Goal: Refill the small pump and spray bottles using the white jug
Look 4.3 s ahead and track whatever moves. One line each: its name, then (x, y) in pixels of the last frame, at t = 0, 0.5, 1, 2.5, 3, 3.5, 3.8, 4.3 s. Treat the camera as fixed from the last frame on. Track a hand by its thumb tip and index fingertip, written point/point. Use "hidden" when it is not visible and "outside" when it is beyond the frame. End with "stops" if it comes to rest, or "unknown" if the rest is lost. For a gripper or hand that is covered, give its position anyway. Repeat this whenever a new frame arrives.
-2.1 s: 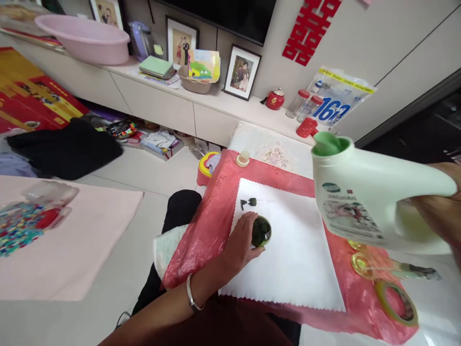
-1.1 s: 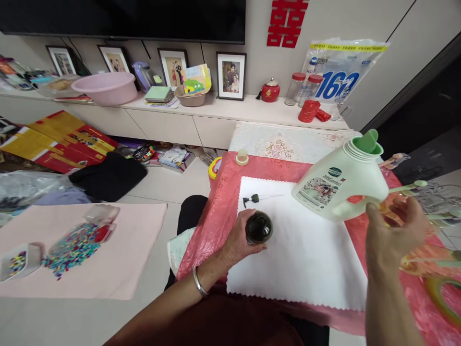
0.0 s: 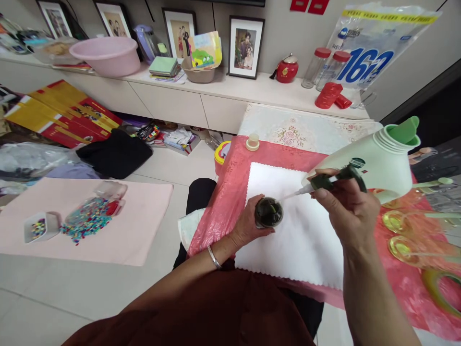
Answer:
small dark green bottle: (269, 212) (267, 212) (266, 213) (266, 213) (265, 213) (266, 213) (274, 209) (296, 205)
black pump head with tube: (326, 181) (285, 202) (273, 205) (273, 206) (272, 207) (273, 207) (287, 198) (322, 181)
left hand: (276, 234)/(262, 196) (276, 234)/(263, 196) (276, 233)/(263, 196) (277, 232)/(264, 198) (277, 232)/(265, 198) (277, 232)/(264, 197) (283, 234)/(271, 190) (306, 234)/(296, 176)
right hand: (316, 191)/(320, 173) (279, 208)/(279, 195) (269, 211)/(275, 204) (268, 212)/(290, 182) (266, 215)/(295, 179) (271, 214)/(292, 180) (282, 204)/(303, 170) (312, 192)/(327, 156)

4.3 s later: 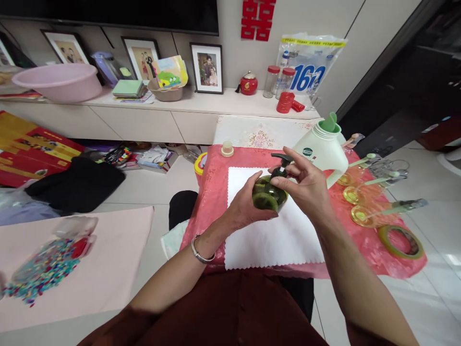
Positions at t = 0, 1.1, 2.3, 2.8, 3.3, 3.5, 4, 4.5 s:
small dark green bottle: (268, 194) (367, 223) (364, 224) stops
black pump head with tube: (280, 168) (393, 223) stops
left hand: (279, 217)/(265, 170) (267, 227)/(269, 208) (266, 226)/(270, 210) (254, 222)/(254, 196) (245, 210)/(251, 188) (244, 211)/(252, 189) stops
right hand: (273, 178)/(283, 149) (372, 217)/(382, 222) (389, 234)/(401, 232) (272, 227)/(278, 205) (283, 216)/(295, 190) (283, 218)/(293, 191) (282, 217)/(289, 191) (281, 218)/(287, 193)

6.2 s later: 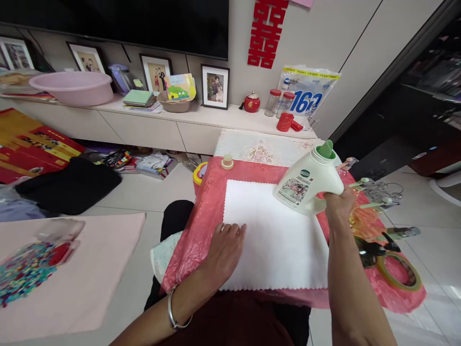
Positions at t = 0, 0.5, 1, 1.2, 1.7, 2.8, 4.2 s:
white detergent jug with green spout: (308, 181) (292, 195) (290, 200) stops
small dark green bottle: (366, 254) (366, 254) (366, 254) (366, 254) (363, 254) (266, 275) (355, 165)
black pump head with tube: (388, 246) (388, 246) (388, 246) (388, 246) (393, 247) (270, 247) (242, 222)
left hand: (236, 239)/(245, 227) (237, 240)/(245, 228) (243, 242)/(250, 231) (248, 244)/(255, 233) (257, 252)/(265, 242) (278, 271)/(285, 254) (243, 228)/(243, 219)
right hand: (326, 186)/(330, 186) (310, 197)/(312, 190) (343, 247)/(354, 246) (347, 252)/(386, 260) (339, 248)/(382, 250) (268, 304)/(264, 244) (340, 180)/(343, 155)

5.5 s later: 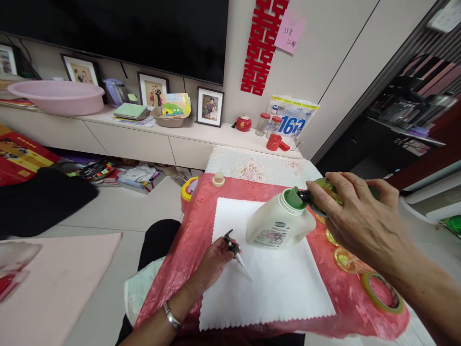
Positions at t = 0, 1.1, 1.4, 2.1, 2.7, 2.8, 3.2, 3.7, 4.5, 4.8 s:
small dark green bottle: (337, 195) (336, 193) (337, 192) (337, 191) (336, 190) (337, 189) (337, 188) (337, 187) (338, 183) (345, 181)
right hand: (337, 202)/(314, 185) (341, 202)/(313, 187) (341, 201)/(312, 187) (339, 204)/(311, 188) (342, 204)/(311, 189) (343, 205)/(311, 188) (345, 204)/(310, 187) (336, 198)/(309, 187) (332, 194)/(313, 188) (336, 192)/(313, 183)

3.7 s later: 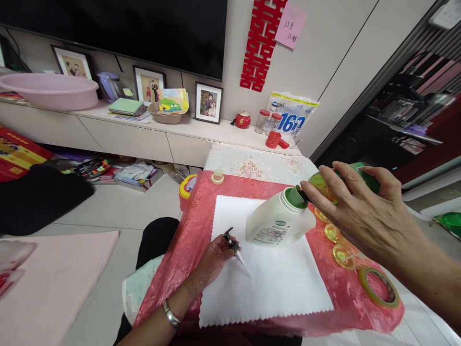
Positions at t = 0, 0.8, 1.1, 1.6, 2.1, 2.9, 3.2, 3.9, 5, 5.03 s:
small dark green bottle: (339, 185) (341, 180) (347, 178) (352, 176) (358, 217) (279, 281) (273, 279) (260, 279) (259, 282) (259, 282)
black pump head with tube: (233, 244) (233, 245) (233, 245) (232, 244) (233, 244) (230, 228) (232, 231) (248, 253) stops
left hand: (234, 251)/(233, 240) (233, 251)/(233, 240) (234, 251)/(233, 240) (234, 252)/(233, 240) (234, 250)/(233, 239) (233, 233)/(226, 222) (238, 239)/(230, 226) (253, 265)/(249, 249) stops
right hand: (338, 195)/(311, 185) (334, 192)/(315, 185) (339, 189)/(315, 181) (341, 187)/(319, 180) (346, 228)/(351, 194) (280, 294)/(278, 258) (273, 292)/(272, 255) (255, 296)/(262, 251) stops

